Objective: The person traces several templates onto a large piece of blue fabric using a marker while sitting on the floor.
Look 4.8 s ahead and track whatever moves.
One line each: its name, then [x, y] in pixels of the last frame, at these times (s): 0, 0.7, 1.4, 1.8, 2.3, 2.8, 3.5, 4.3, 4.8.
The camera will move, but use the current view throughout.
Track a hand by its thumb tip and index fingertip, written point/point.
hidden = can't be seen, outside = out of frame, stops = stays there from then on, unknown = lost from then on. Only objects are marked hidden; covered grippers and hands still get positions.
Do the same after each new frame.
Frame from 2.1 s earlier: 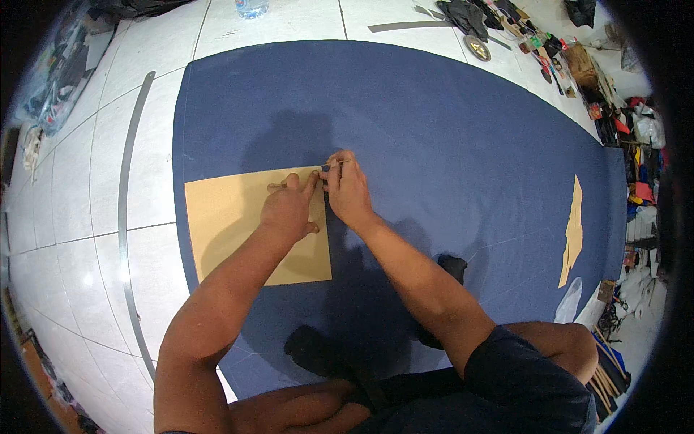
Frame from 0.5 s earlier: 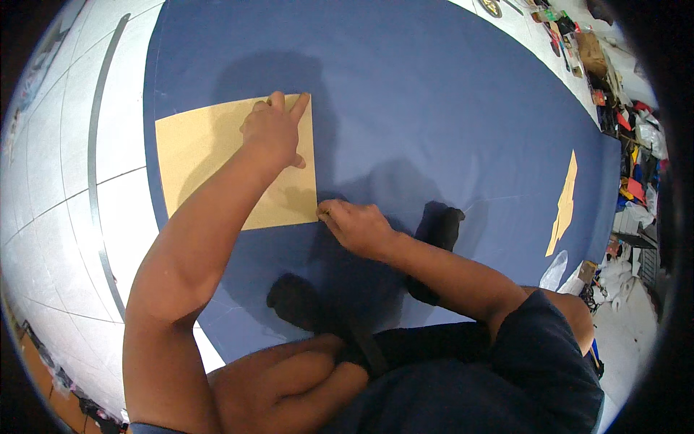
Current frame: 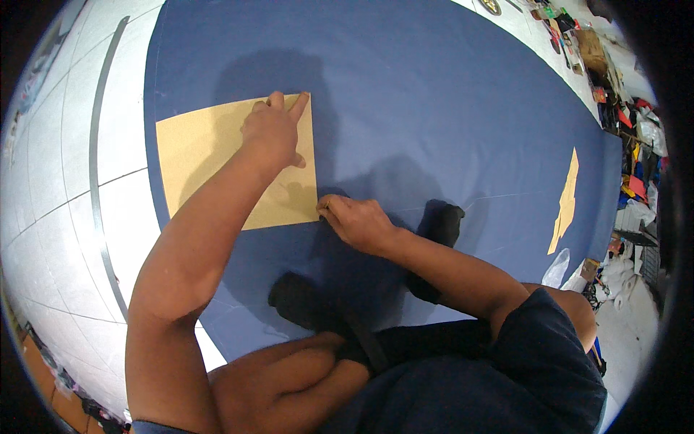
rectangular tan cardboard template: [236, 163] [238, 165] [231, 54] stops
thin gold marker pen: [323, 208] [363, 121] [338, 61] [343, 65] [346, 65] [354, 65] [355, 63] [350, 60] [242, 31]
left hand: [298, 164]/[303, 95] [279, 181]/[262, 138] [262, 96]/[235, 67] [264, 97]/[237, 67] [265, 96]/[237, 67] [237, 94]/[211, 74] [240, 94]/[211, 75] [240, 103]/[206, 73] [251, 101]/[214, 65]
right hand: [323, 215]/[325, 205] [364, 128]/[359, 124] [311, 81]/[331, 67] [310, 89]/[330, 50] [312, 90]/[330, 50] [322, 87]/[338, 51] [326, 86]/[343, 52] [323, 86]/[335, 53] [222, 32]/[220, 29]

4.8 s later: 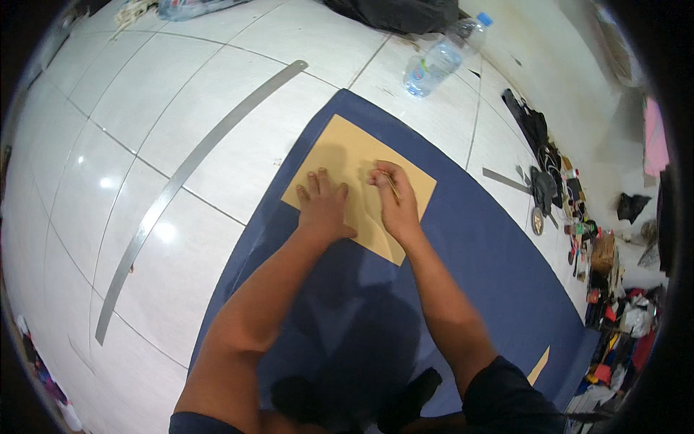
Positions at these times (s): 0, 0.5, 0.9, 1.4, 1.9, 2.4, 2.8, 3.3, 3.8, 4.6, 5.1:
thin gold marker pen: [391, 188] [298, 175] [296, 176] [342, 113] [351, 105] [364, 122] [427, 168] [444, 184] [442, 183] [422, 202] [420, 259]
left hand: [351, 235]/[342, 182] [353, 233]/[342, 186] [355, 233]/[344, 188] [353, 235]/[347, 183] [354, 237]/[349, 179] [353, 237]/[349, 178] [349, 237]/[344, 177] [344, 237]/[349, 175] [346, 233]/[377, 189] [375, 237]/[405, 203] [373, 234]/[403, 200]
right hand: [380, 178]/[376, 169] [293, 185]/[290, 183] [290, 186]/[289, 184] [335, 120]/[338, 117] [347, 107]/[346, 109] [360, 120]/[362, 117] [421, 166]/[421, 166] [439, 180]/[439, 181] [441, 180]/[441, 182] [420, 214]/[421, 207] [420, 262]/[417, 260]

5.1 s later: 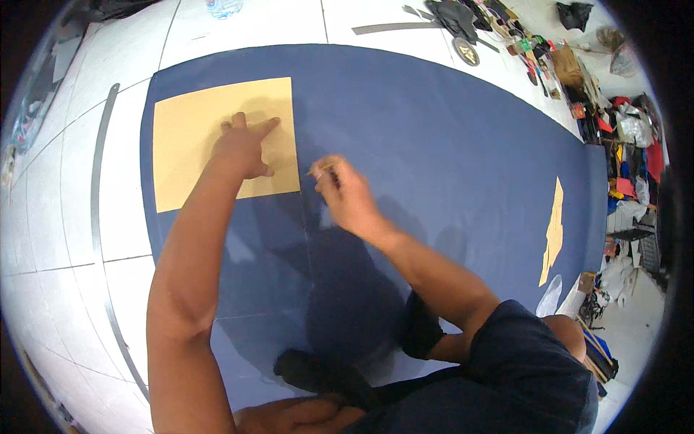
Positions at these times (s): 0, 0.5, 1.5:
rectangular tan cardboard template: [224, 140] [222, 155] [355, 229]
thin gold marker pen: [320, 169] [357, 192] [412, 228]
left hand: [266, 174]/[276, 120] [264, 186]/[250, 146] [326, 287]/[318, 247]
right hand: [319, 174]/[318, 172] [425, 204]/[423, 197] [408, 258]/[409, 236]

